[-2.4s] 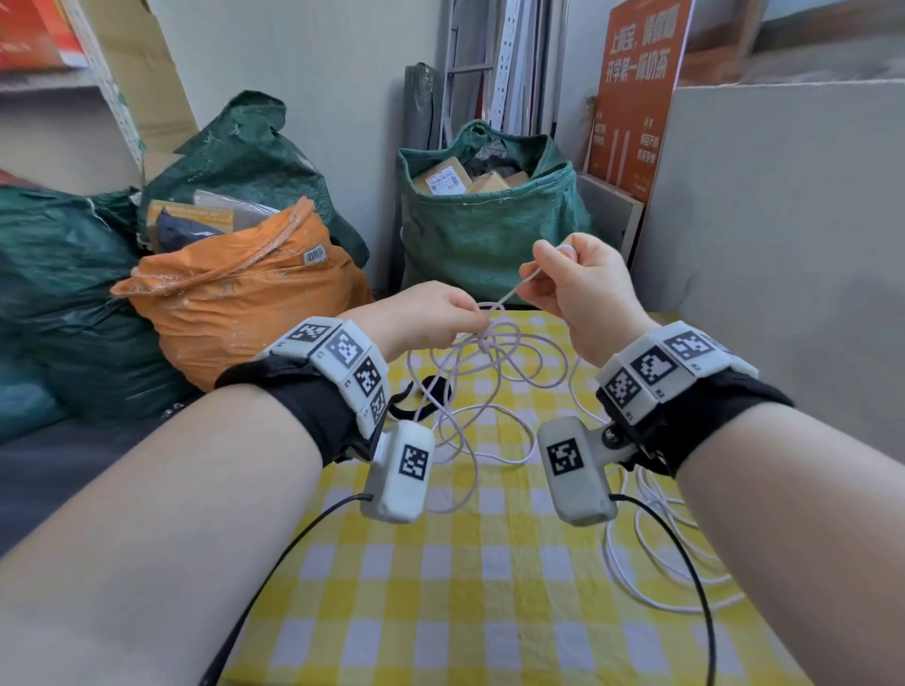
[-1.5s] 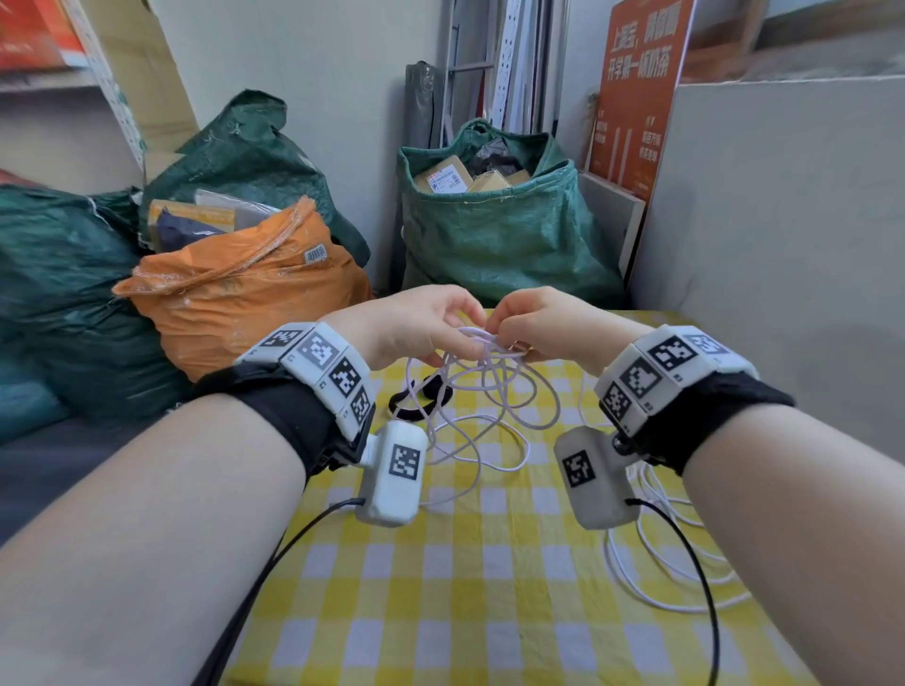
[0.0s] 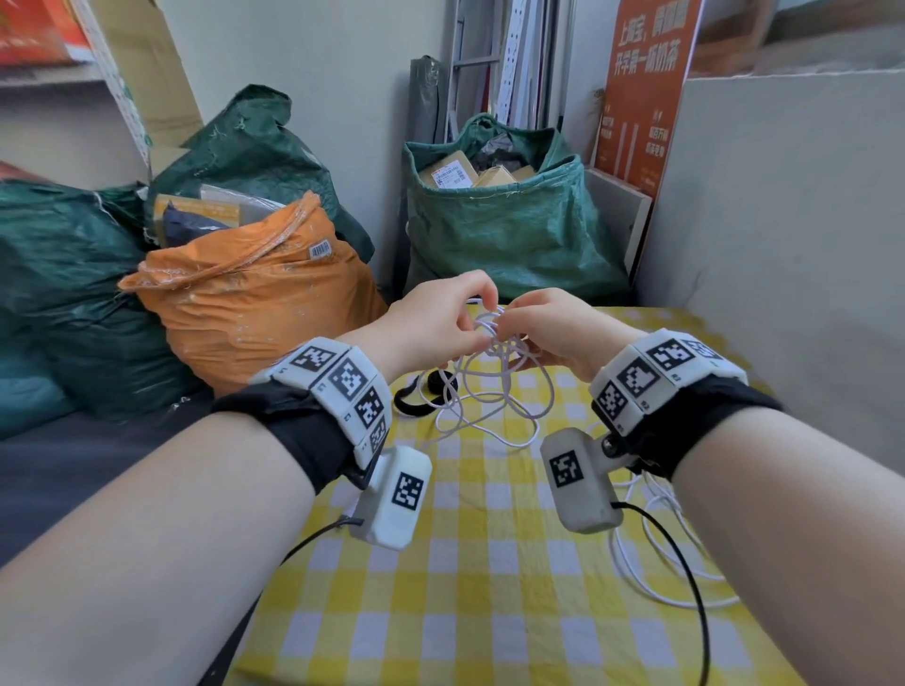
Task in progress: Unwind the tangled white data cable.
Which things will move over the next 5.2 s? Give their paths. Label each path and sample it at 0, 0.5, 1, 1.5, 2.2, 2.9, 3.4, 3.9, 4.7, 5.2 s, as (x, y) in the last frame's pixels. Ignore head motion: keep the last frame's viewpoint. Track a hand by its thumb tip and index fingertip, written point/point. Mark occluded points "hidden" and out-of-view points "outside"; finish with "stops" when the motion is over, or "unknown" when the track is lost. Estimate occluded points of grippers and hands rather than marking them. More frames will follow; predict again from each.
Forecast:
white data cable: (492, 371) (496, 371) (502, 367) (478, 336) (454, 345) (451, 332) (456, 386) (450, 347) (466, 355) (468, 343)
left hand: (495, 337)/(496, 315) (493, 338)/(496, 326) (495, 337)/(495, 329) (414, 290)/(425, 301) (446, 323)/(463, 312) (408, 314)/(372, 317) (496, 324)/(501, 340) (458, 333)/(480, 316) (477, 327)/(479, 310) (438, 303)/(461, 307)
right hand: (494, 333)/(491, 337) (502, 332)/(498, 341) (510, 334)/(498, 337) (536, 332)/(518, 329) (522, 300)/(517, 311) (542, 290)/(534, 314) (499, 273)/(501, 306) (561, 275)/(551, 305) (491, 312)/(501, 329) (503, 308)/(510, 318)

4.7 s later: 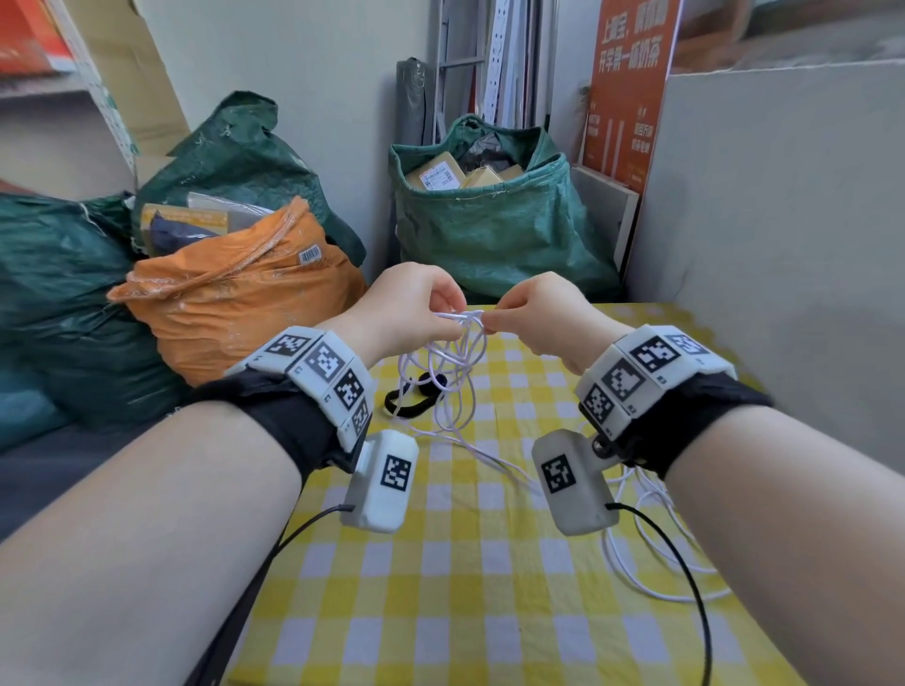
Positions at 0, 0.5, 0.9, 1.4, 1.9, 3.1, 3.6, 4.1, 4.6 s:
white data cable: (452, 356) (455, 344) (454, 348) (457, 362) (455, 357) (358, 360) (406, 362) (419, 389) (413, 372)
left hand: (463, 329)/(465, 311) (424, 306)/(447, 309) (433, 322)/(457, 310) (452, 305)/(460, 308) (434, 307)/(452, 317) (332, 335)/(362, 346) (407, 333)/(416, 339) (449, 333)/(455, 320) (430, 312)/(440, 311)
right hand: (476, 313)/(487, 330) (488, 309)/(496, 319) (477, 310)/(493, 322) (476, 312)/(482, 321) (493, 297)/(487, 310) (575, 321)/(568, 334) (448, 341)/(439, 354) (458, 341)/(456, 356) (468, 339)/(452, 332)

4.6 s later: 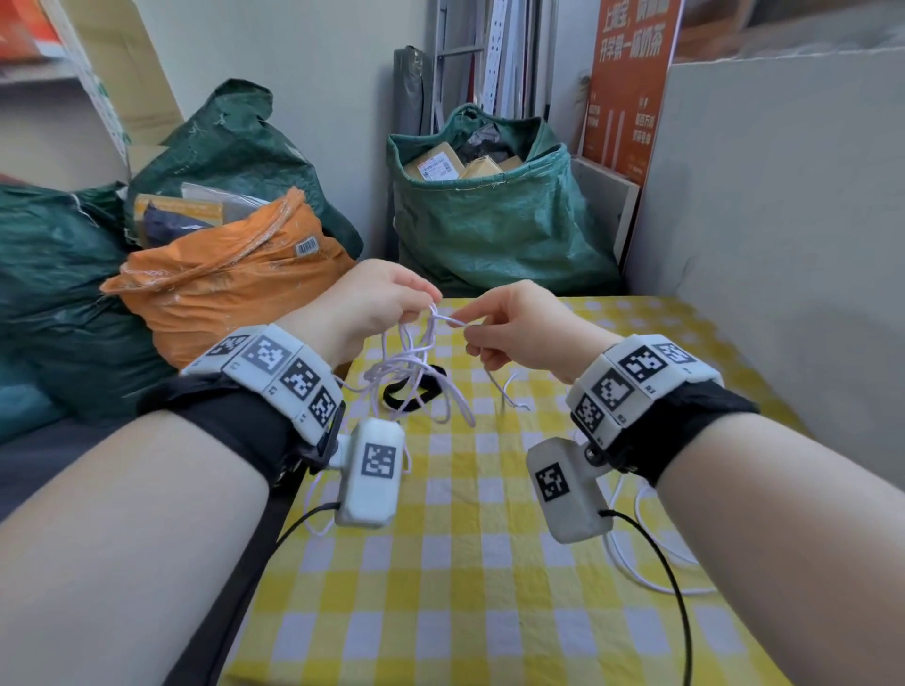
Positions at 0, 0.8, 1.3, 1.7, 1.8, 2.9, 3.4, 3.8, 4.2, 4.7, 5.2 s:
white data cable: (413, 365) (371, 338) (366, 314) (359, 365) (380, 366) (475, 284) (467, 290) (441, 306) (440, 322) (449, 282) (464, 238)
left hand: (429, 304)/(440, 303) (326, 285)/(353, 282) (289, 279)/(322, 268) (319, 313)/(349, 298) (343, 309)/(370, 299) (443, 382)/(446, 360) (394, 338)/(403, 357) (392, 313)/(395, 311) (398, 311)/(413, 331) (355, 240)/(354, 265) (431, 277)/(445, 300)
right hand: (468, 331)/(452, 324) (523, 326)/(512, 293) (503, 290)/(514, 312) (524, 335)/(521, 319) (463, 350)/(456, 327) (491, 284)/(486, 301) (563, 305)/(570, 277) (511, 302)/(506, 319) (490, 314)/(486, 272) (560, 315)/(553, 330) (439, 266)/(425, 265)

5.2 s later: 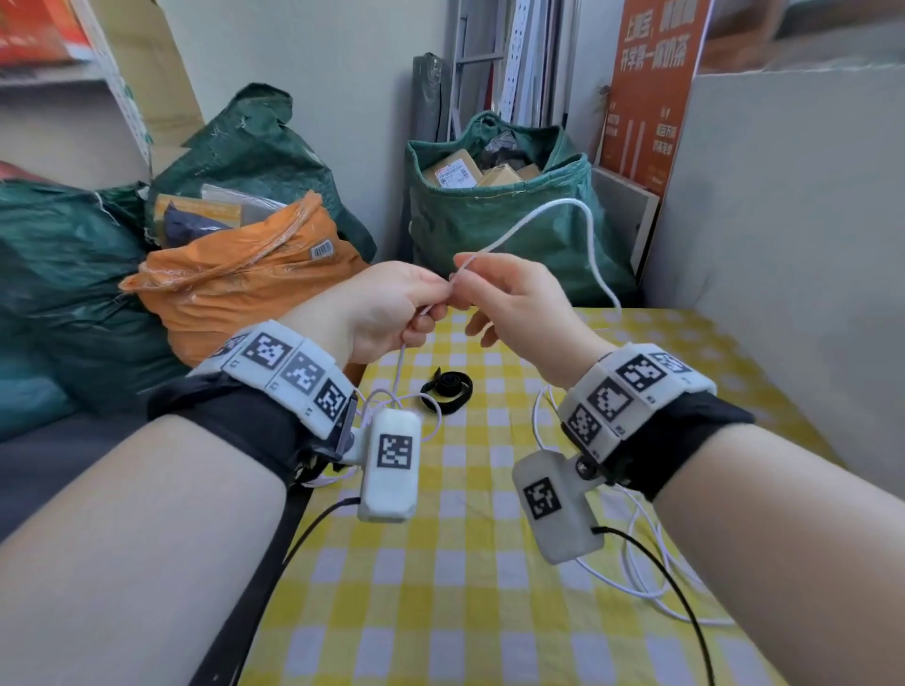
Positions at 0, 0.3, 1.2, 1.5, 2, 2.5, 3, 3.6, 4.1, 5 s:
white data cable: (488, 249) (479, 288) (473, 342) (457, 350) (498, 294) (474, 353) (461, 307) (452, 295) (464, 261) (452, 369)
left hand: (453, 287)/(466, 311) (429, 273)/(425, 295) (423, 292)/(434, 312) (444, 301)/(451, 318) (421, 273)/(431, 299) (446, 332)/(461, 341) (390, 375)/(403, 388) (440, 291)/(422, 314) (405, 271)/(411, 290) (441, 344)/(437, 355)
right hand: (463, 277)/(447, 274) (536, 286)/(519, 311) (521, 254)/(513, 315) (462, 284)/(465, 312) (559, 317)/(555, 328) (506, 292)/(482, 264) (540, 266)/(538, 293) (457, 294)/(455, 312) (518, 310)/(511, 260) (463, 317)/(433, 298)

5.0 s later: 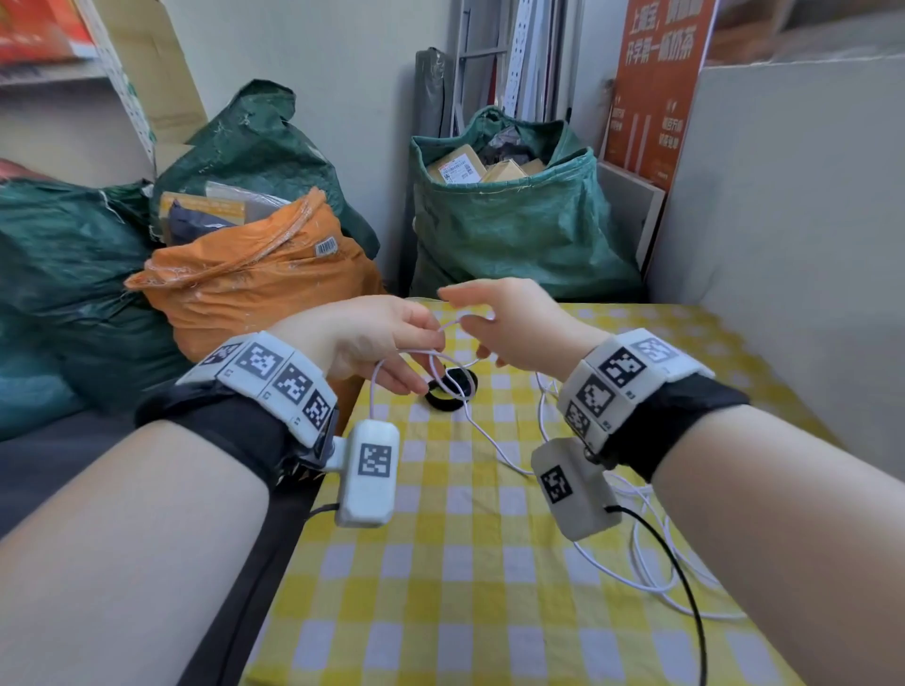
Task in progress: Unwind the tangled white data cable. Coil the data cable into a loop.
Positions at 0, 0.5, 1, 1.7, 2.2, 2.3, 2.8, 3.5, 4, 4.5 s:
white data cable: (460, 365) (488, 321) (507, 316) (475, 309) (511, 352) (509, 356) (505, 462) (464, 384) (480, 358) (485, 387)
left hand: (448, 340)/(445, 351) (422, 361)/(423, 373) (416, 333)/(407, 345) (440, 328)/(448, 339) (361, 318)/(365, 320) (343, 325)/(351, 321) (439, 377)/(445, 376) (471, 360)/(484, 390) (476, 347)/(482, 366) (478, 347)/(481, 363)
right hand: (470, 312)/(440, 294) (559, 282)/(550, 302) (611, 317)/(593, 314) (492, 315)/(482, 335) (539, 353)/(532, 366) (541, 355)/(533, 369) (484, 416)/(476, 415) (482, 368)/(486, 364) (510, 361)/(508, 347) (504, 341)/(488, 340)

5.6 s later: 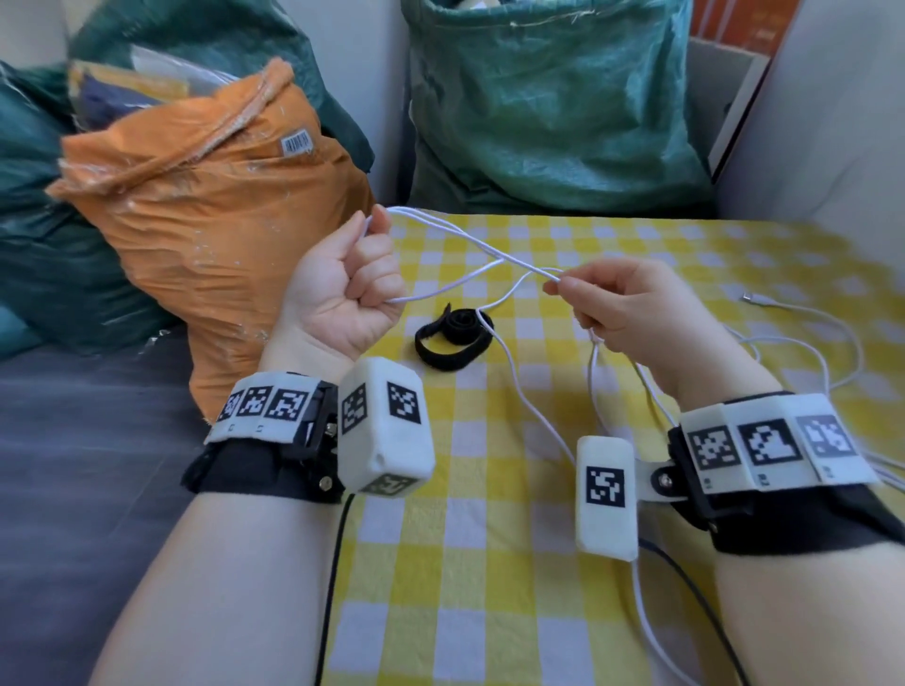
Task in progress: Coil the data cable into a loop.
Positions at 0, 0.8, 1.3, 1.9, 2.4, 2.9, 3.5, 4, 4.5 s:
white data cable: (488, 257) (485, 270) (468, 244) (488, 262) (503, 288) (517, 283) (507, 294) (514, 326) (515, 322)
left hand: (372, 213)/(384, 214) (468, 236)/(486, 245) (422, 198)/(437, 202) (490, 258)/(504, 276) (495, 270)/(507, 312) (475, 226)/(478, 252) (476, 253)/(463, 276) (516, 271)/(504, 300) (520, 272)/(518, 297)
right hand: (558, 279)/(544, 292) (503, 346)/(527, 333) (534, 296)/(538, 300) (508, 296)/(543, 280) (545, 252)/(556, 256) (541, 278)/(518, 279) (575, 222)/(556, 239) (533, 256)/(537, 266) (524, 265)/(531, 253)

